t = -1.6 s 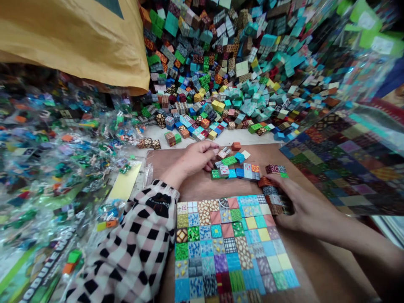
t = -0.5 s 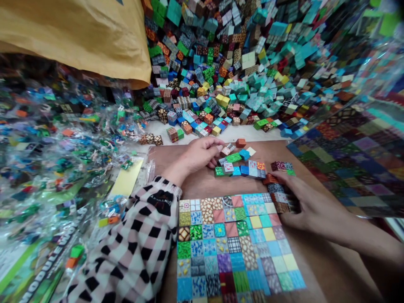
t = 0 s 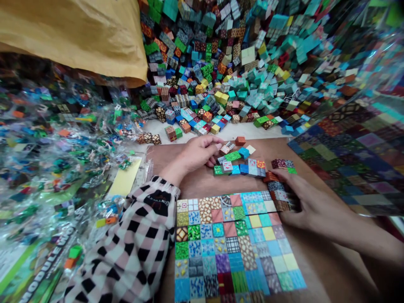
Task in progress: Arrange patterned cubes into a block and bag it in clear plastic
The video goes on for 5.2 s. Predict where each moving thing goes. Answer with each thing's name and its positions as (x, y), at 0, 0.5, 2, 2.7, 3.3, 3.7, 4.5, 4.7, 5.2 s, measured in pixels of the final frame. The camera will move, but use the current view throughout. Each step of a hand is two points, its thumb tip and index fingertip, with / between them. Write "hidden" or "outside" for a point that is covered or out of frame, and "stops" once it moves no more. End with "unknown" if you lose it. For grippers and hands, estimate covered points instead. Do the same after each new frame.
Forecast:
right hand: (274, 207)/(265, 173) (273, 206)/(269, 171) (275, 205)/(269, 170) (273, 203)/(269, 167) (272, 203)/(269, 166) (272, 203)/(269, 165) (271, 200)/(270, 165) stops

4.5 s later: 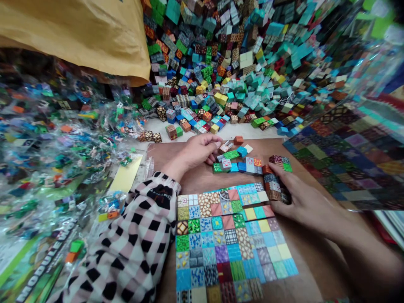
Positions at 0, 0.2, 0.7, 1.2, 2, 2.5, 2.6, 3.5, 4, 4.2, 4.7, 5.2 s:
left hand: (218, 145)/(224, 143) (218, 145)/(224, 144) (218, 145)/(224, 144) (218, 145)/(224, 144) (219, 145)/(224, 144) (219, 145)/(224, 143) (219, 145)/(224, 143) (218, 145)/(224, 142) (219, 143)/(223, 141) (217, 144)/(223, 141) (217, 144)/(221, 140) (220, 141)/(220, 135)
right hand: (267, 197)/(266, 164) (268, 196)/(267, 163) (267, 195)/(268, 163) (267, 193)/(268, 162) (267, 193)/(268, 161) (263, 192)/(265, 162) (263, 192)/(265, 163) (261, 189)/(263, 162) (267, 195)/(264, 162) (295, 200)/(285, 176) (295, 222)/(285, 214) (308, 217)/(294, 208)

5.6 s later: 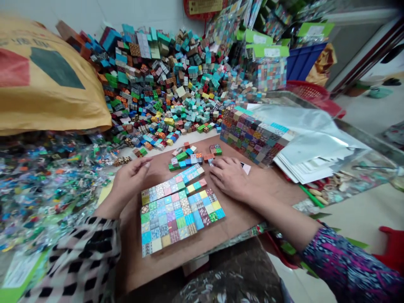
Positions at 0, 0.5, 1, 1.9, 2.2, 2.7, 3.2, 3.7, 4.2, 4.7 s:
left hand: (151, 164)/(152, 159) (168, 228)/(158, 191) (169, 240)/(164, 200) (147, 214)/(137, 190) (150, 206)/(141, 188) (140, 208)/(138, 191) (135, 205)/(137, 189) (136, 205)/(135, 189) (139, 206)/(135, 189) (140, 206)/(136, 189)
right hand: (211, 175)/(210, 174) (195, 170)/(188, 172) (192, 174)/(188, 175) (204, 228)/(185, 182) (201, 232)/(184, 182) (207, 189)/(200, 166) (198, 181)/(198, 165) (195, 188)/(191, 172) (190, 205)/(184, 183) (199, 232)/(183, 184)

